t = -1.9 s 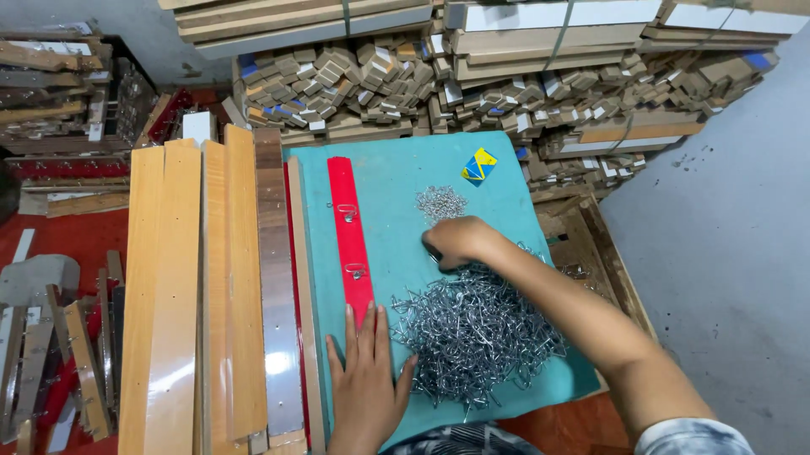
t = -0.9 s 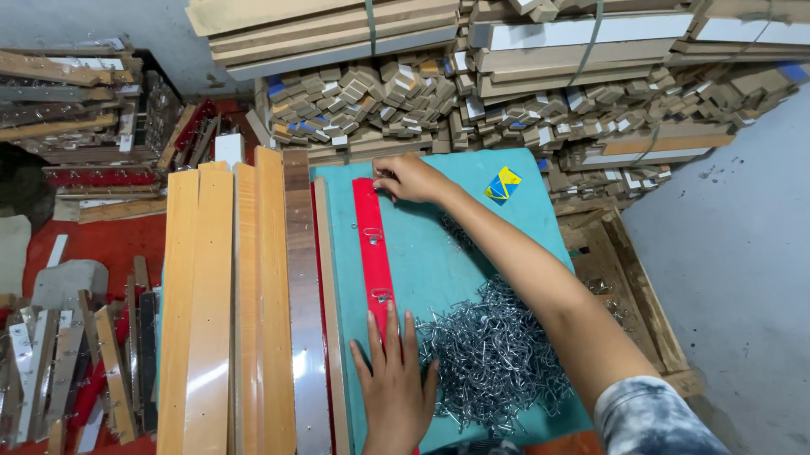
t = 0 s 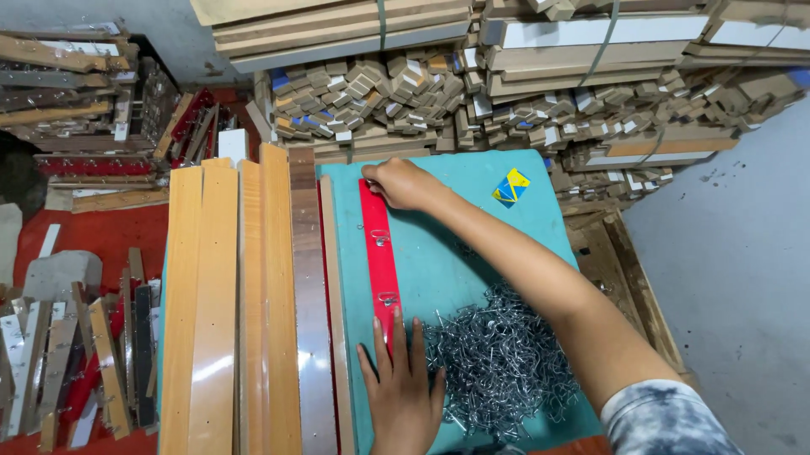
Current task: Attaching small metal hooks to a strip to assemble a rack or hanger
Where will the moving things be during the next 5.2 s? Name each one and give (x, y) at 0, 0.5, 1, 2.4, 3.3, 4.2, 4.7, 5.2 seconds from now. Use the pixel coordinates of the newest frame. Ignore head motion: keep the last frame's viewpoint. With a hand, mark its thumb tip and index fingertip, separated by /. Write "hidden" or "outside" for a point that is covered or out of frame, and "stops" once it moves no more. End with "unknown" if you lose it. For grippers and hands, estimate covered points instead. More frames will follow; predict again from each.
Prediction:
red strip with metal hooks: (386, 296) (387, 289) (388, 287) (548, 214) (532, 242) (482, 285) (479, 287) (482, 296)
metal hook: (371, 185) (371, 187) (368, 182) outside (681, 246) (604, 248) (601, 252) (602, 256)
left hand: (444, 367)/(417, 320) (446, 369)/(419, 324) (445, 369)/(419, 324) (487, 337)/(494, 326) (629, 207)/(591, 219) (520, 256)/(496, 264) (507, 261)/(490, 269) (509, 273)/(496, 278)
right hand: (380, 186)/(381, 187) (372, 189)/(378, 188) (354, 164)/(366, 165) outside (663, 252)/(647, 261) (569, 300)/(564, 280) (560, 292)/(564, 274) (570, 294)/(563, 285)

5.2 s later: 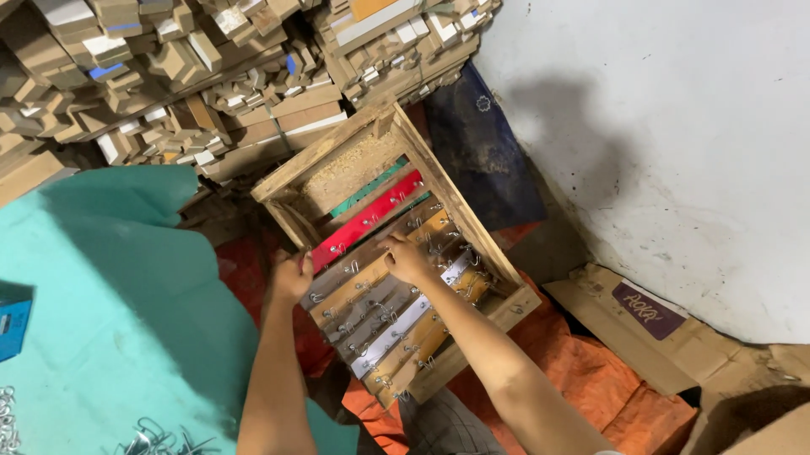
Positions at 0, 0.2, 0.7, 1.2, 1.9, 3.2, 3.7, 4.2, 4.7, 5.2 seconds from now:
red strip with metal hooks: (364, 221) (370, 228) (371, 233) (288, 336) stops
metal hook: (418, 186) (425, 196) (426, 199) (421, 204) hidden hidden hidden hidden hidden hidden
left hand: (313, 257)/(309, 260) (316, 254)/(311, 262) (326, 258)/(308, 259) (305, 254)/(280, 252) outside outside outside outside outside outside
right hand: (386, 260)/(377, 249) (386, 260)/(377, 250) (378, 271)/(381, 238) (360, 322)/(361, 294) (311, 419)/(315, 383) outside outside outside outside outside

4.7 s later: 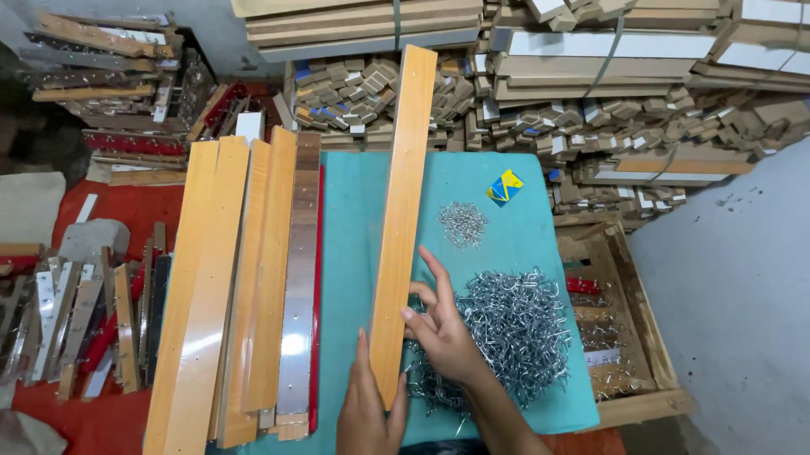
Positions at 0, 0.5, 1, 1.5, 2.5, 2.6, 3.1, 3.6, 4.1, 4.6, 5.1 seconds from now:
orange laminated wooden strip: (400, 227) (413, 219) (404, 204) (396, 219) (377, 245) (369, 256) (370, 259) (379, 258) stops
small metal screw eye: hidden hidden hidden hidden hidden hidden hidden (451, 199) (432, 182) (387, 180) (388, 188)
left hand: (405, 377)/(361, 332) (400, 383)/(366, 343) (402, 362)/(369, 317) (330, 365)/(382, 332) (373, 357)/(357, 328) (371, 357)/(350, 330) (371, 365)/(365, 353) (389, 360)/(374, 357) (393, 321)/(368, 277) (390, 333)/(380, 278) (393, 327)/(383, 277)
right hand: (404, 309)/(422, 251) (410, 262)/(411, 244) (401, 237)/(409, 229) (397, 244)/(398, 219) (436, 221)/(431, 207) (466, 211)/(462, 199) (464, 202)/(454, 197) (456, 201)/(453, 200) (441, 185)/(430, 180) (389, 180)/(389, 179) (389, 186)/(389, 186)

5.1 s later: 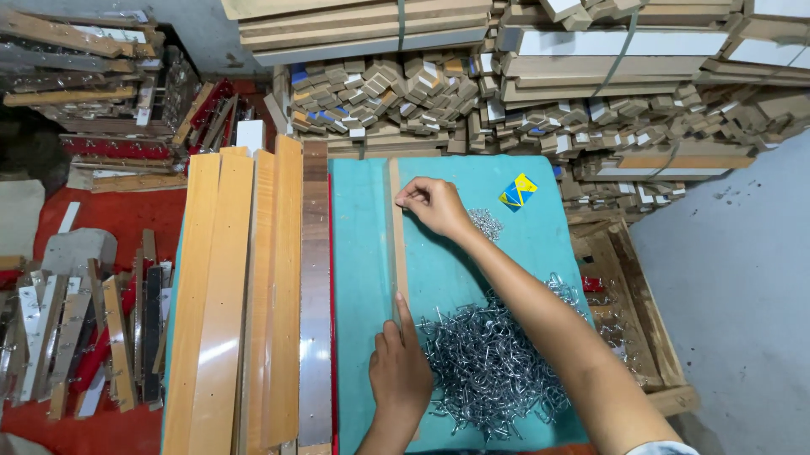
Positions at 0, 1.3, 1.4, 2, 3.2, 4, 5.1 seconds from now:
right hand: (400, 200)/(400, 201) (402, 199)/(405, 203) (402, 200)/(405, 203) (400, 200)/(401, 206) (408, 201)/(408, 202) (412, 199)/(413, 213) (406, 206)/(412, 221)

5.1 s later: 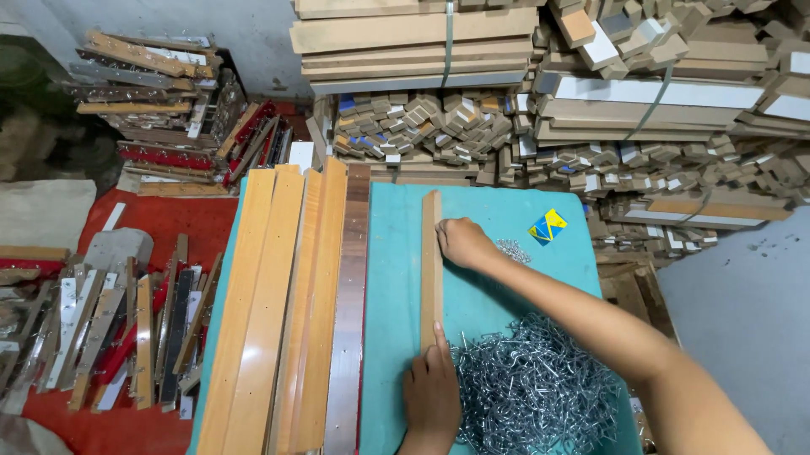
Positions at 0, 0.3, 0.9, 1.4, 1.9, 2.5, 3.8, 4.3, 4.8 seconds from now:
right hand: (440, 230)/(444, 245) (434, 230)/(450, 245) (440, 234)/(452, 241) (443, 255)/(450, 244) (441, 231)/(446, 247) (461, 233)/(452, 231) (459, 232)/(450, 229) (437, 230)/(438, 248) (434, 228)/(444, 242)

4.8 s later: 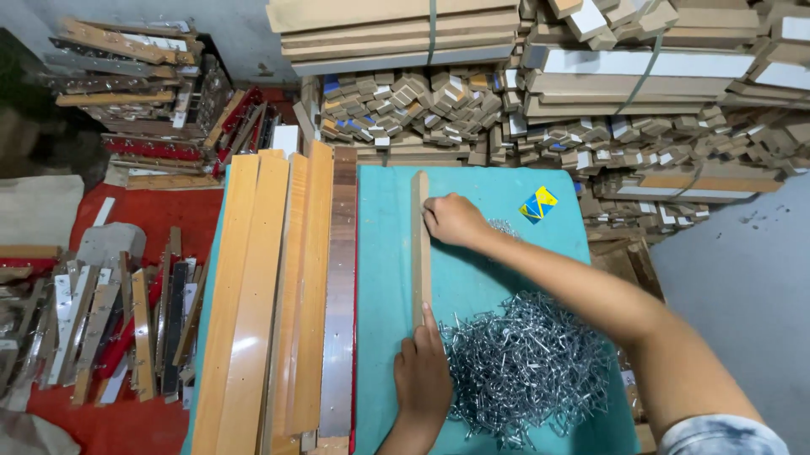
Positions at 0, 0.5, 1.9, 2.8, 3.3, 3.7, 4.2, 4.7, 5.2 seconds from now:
orange laminated wooden strip: (421, 296) (423, 298) (421, 296) (421, 295) (420, 297) (420, 296) (420, 295) (420, 271) (422, 254)
left hand: (433, 350)/(426, 306) (432, 351)/(426, 307) (429, 348)/(422, 306) (429, 349)/(422, 306) (430, 352)/(421, 308) (431, 350)/(423, 306) (423, 351)/(417, 306) (424, 330)/(415, 281) (436, 316)/(410, 272)
right hand: (423, 210)/(435, 224) (443, 212)/(426, 210) (423, 212)/(440, 225) (420, 216)/(434, 218) (435, 210)/(431, 211) (423, 211)/(439, 219) (420, 208)/(427, 229) (514, 252)/(508, 253) (514, 272)/(511, 262)

